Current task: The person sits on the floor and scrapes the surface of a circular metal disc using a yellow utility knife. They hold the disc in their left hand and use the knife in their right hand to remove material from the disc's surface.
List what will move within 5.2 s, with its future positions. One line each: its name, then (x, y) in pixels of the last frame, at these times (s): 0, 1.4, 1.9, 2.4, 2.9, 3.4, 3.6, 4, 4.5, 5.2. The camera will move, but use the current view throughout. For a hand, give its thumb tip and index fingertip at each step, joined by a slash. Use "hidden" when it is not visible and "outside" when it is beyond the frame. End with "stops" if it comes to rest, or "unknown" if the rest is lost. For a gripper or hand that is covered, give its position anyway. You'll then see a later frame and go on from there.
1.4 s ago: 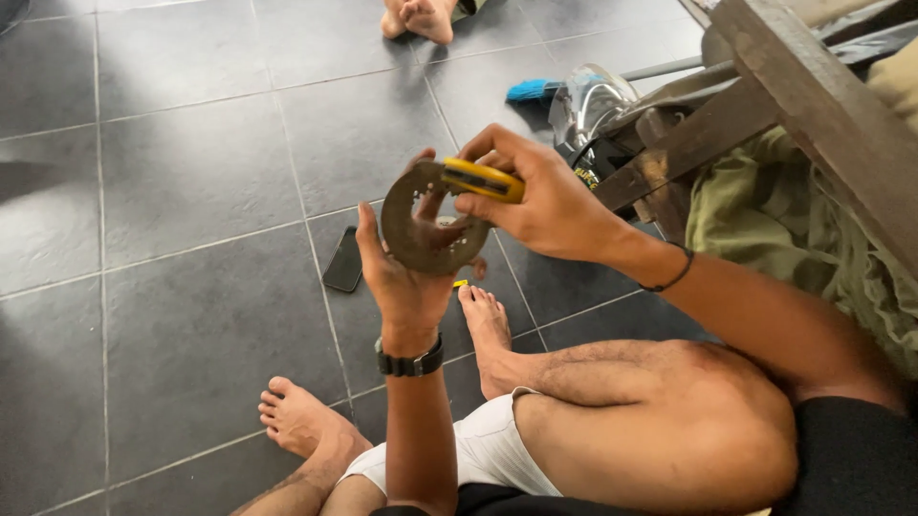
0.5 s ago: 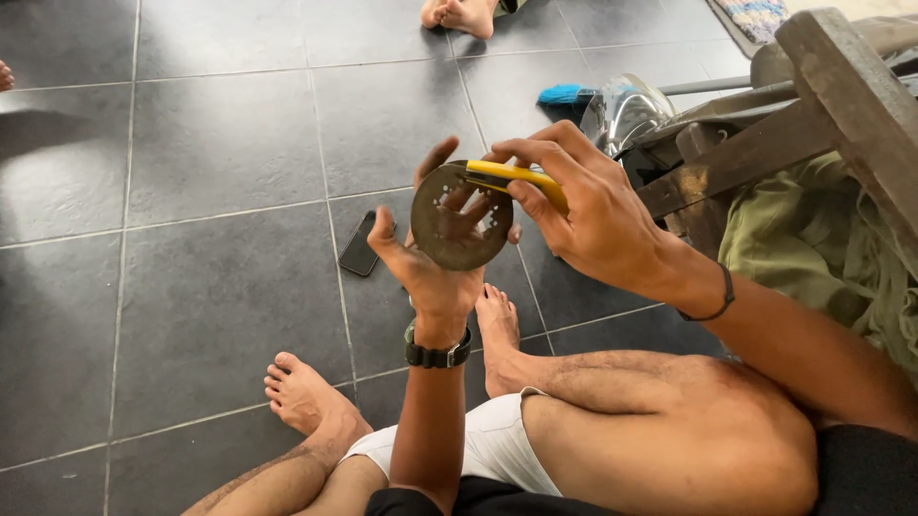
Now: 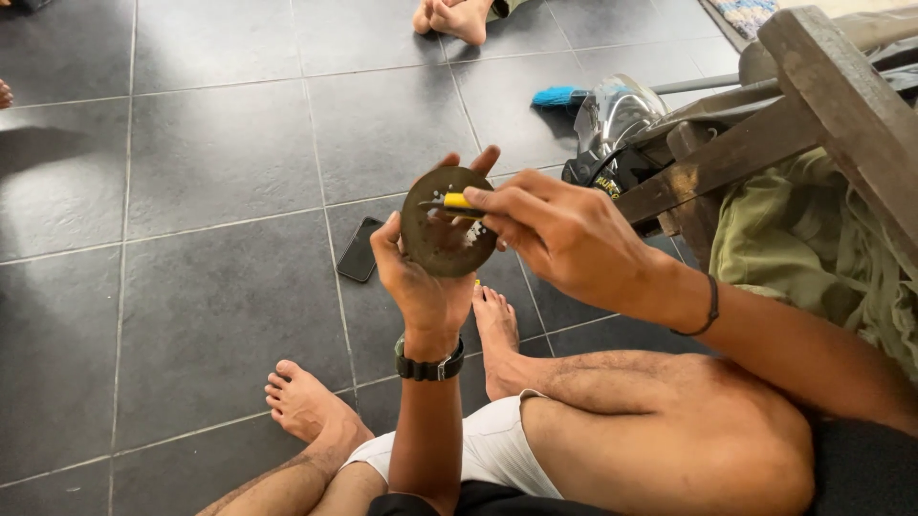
dark toothed metal disc: (449, 221) (451, 232) (453, 235) (455, 238) stops
yellow utility knife: (470, 205) (465, 217) (466, 219) (470, 213) (477, 206) (465, 235) (469, 223) (471, 221) (463, 240) (465, 232)
left hand: (403, 210)/(459, 161) (358, 217)/(474, 174) (341, 228)/(478, 181) (335, 228)/(476, 179) (336, 228)/(475, 181) (338, 232)/(476, 187) (340, 231)/(479, 186) stops
right hand: (492, 222)/(470, 197) (493, 234)/(470, 208) (491, 241)/(470, 212) (493, 228)/(477, 203) (492, 224)/(482, 197) (483, 258)/(468, 226) (485, 248)/(477, 217) (486, 249)/(479, 217) (479, 260)/(466, 234) (480, 255)/(467, 225)

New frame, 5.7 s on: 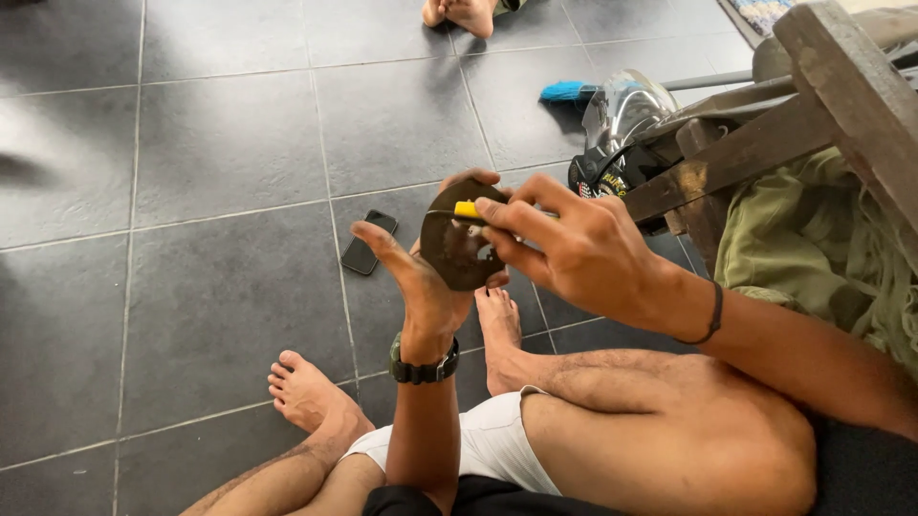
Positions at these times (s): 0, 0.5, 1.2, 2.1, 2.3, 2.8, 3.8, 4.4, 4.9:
yellow utility knife: (476, 212) (472, 225) (472, 225) (477, 213) (476, 214) (479, 210) (468, 231) (479, 205) (471, 227)
left hand: (350, 227)/(489, 181) (352, 229)/(486, 186) (350, 231)/(488, 189) (351, 228)/(493, 187) (351, 227)/(493, 187) (349, 229)/(490, 190) (345, 231)/(478, 192) stops
right hand: (491, 232)/(485, 207) (486, 250)/(476, 216) (487, 249)/(479, 218) (490, 234)/(484, 209) (489, 238)/(483, 211) (490, 235)/(487, 207) (484, 253)/(473, 223) (490, 228)/(486, 198) (485, 253)/(477, 221)

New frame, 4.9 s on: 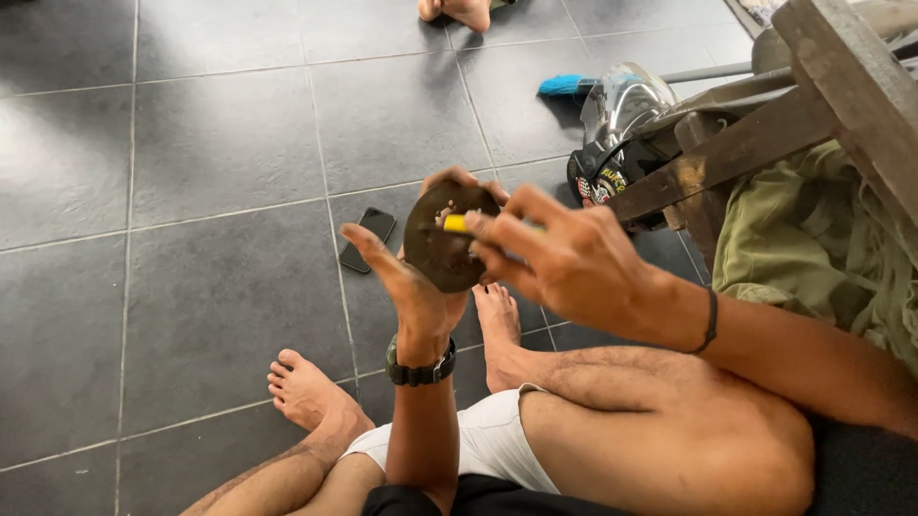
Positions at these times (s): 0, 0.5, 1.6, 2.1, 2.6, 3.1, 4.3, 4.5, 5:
yellow utility knife: (468, 226) (468, 223) (479, 200) (476, 206) (468, 219) (466, 222) (470, 221) (469, 223) (470, 230)
right hand: (482, 253)/(473, 221) (485, 247)/(473, 215) (490, 218)/(485, 193) (488, 231)/(485, 200) (484, 245)/(474, 215) (478, 246)/(469, 218) (481, 239)/(473, 213) (478, 248)/(471, 218) (485, 247)/(475, 226)

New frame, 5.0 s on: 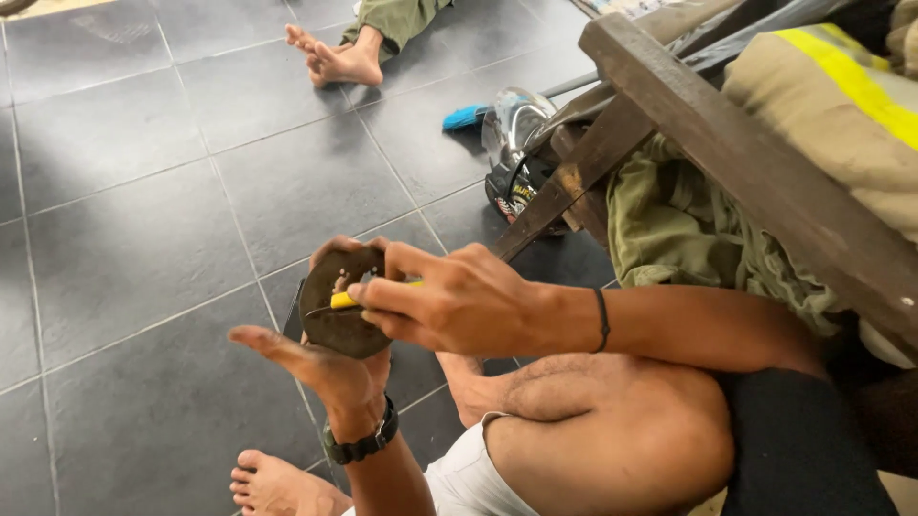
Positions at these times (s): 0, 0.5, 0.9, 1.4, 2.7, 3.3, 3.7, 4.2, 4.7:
dark toothed metal disc: (349, 300) (351, 293) (351, 297) (346, 302) (324, 290) (291, 270) (281, 257) (325, 266) (343, 266)
yellow utility knife: (356, 298) (354, 287) (355, 288) (358, 298) (367, 266) (295, 150) (275, 134) (358, 219) (390, 239)
left hand: (233, 337)/(352, 253) (239, 335)/(351, 251) (242, 338)/(354, 259) (234, 336)/(347, 256) (250, 298)/(297, 231) (231, 272)/(252, 216) (273, 243)/(231, 198) (277, 272)/(304, 215) (290, 274)/(328, 219)
right hand: (375, 309)/(360, 293) (379, 308)/(361, 286) (380, 304)/(365, 288) (373, 308)/(358, 292) (374, 284)/(360, 249) (301, 169)/(277, 131) (294, 160)/(254, 119) (350, 236)/(333, 203) (390, 252)/(363, 225)

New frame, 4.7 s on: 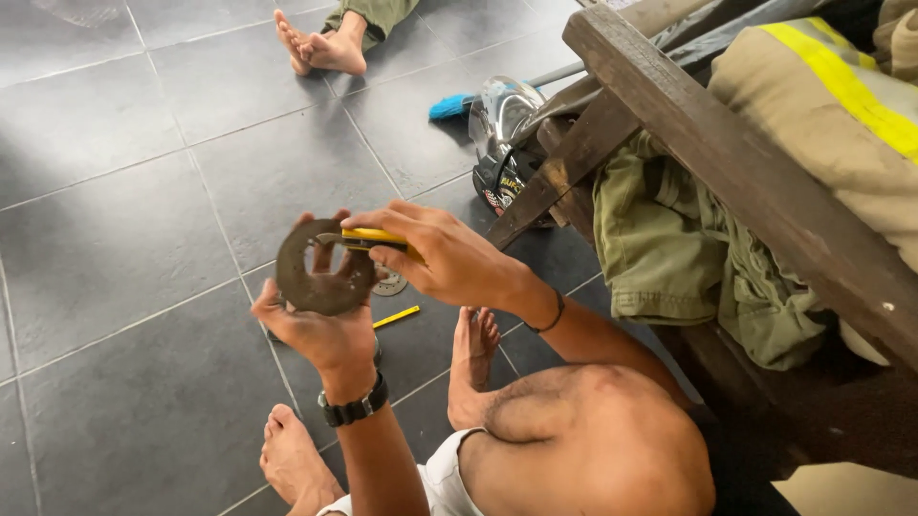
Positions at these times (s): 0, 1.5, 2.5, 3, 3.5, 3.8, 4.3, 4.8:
dark toothed metal disc: (326, 267) (365, 261) (364, 260) (352, 271) (331, 278) (330, 281) (327, 278) (342, 276)
yellow utility knife: (373, 239) (387, 235) (392, 233) (368, 237) (328, 261) (331, 257) (342, 247) (359, 243)
left hand: (271, 277)/(309, 219) (312, 257)/(350, 214) (315, 253)/(346, 214) (294, 271)/(337, 224) (279, 280)/(325, 238) (275, 279)/(319, 238) (273, 279)/(312, 229) (283, 273)/(311, 238)
right hand: (373, 253)/(345, 225) (382, 247)/(371, 234) (380, 244)/(376, 223) (368, 252)/(356, 223) (334, 282)/(331, 256) (340, 271)/(327, 248) (339, 260)/(343, 251) (354, 252)/(355, 245)

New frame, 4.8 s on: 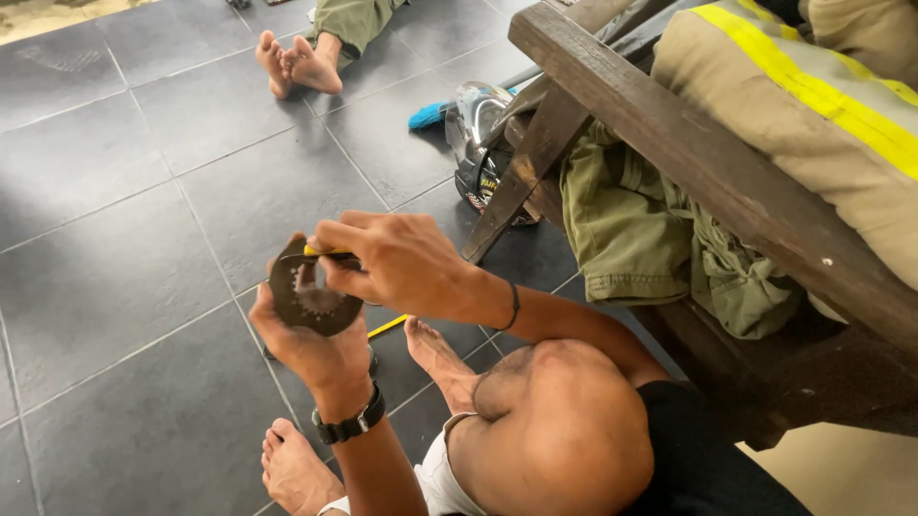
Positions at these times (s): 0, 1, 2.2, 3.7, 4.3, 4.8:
dark toothed metal disc: (317, 288) (236, 321) (293, 296) (314, 311) (315, 319) (322, 320)
yellow utility knife: (327, 254) (219, 314) (323, 250) (313, 303) (315, 299) (315, 324)
left hand: (258, 290)/(284, 254) (172, 342)/(197, 290) (215, 304)/(259, 245) (200, 341)/(301, 258) (196, 351)/(314, 261) (196, 346)/(323, 246)
right hand: (322, 263)/(323, 256) (229, 324)/(223, 307) (314, 272)/(298, 242) (316, 319)/(329, 310) (319, 316)/(334, 303) (319, 334)/(339, 323)

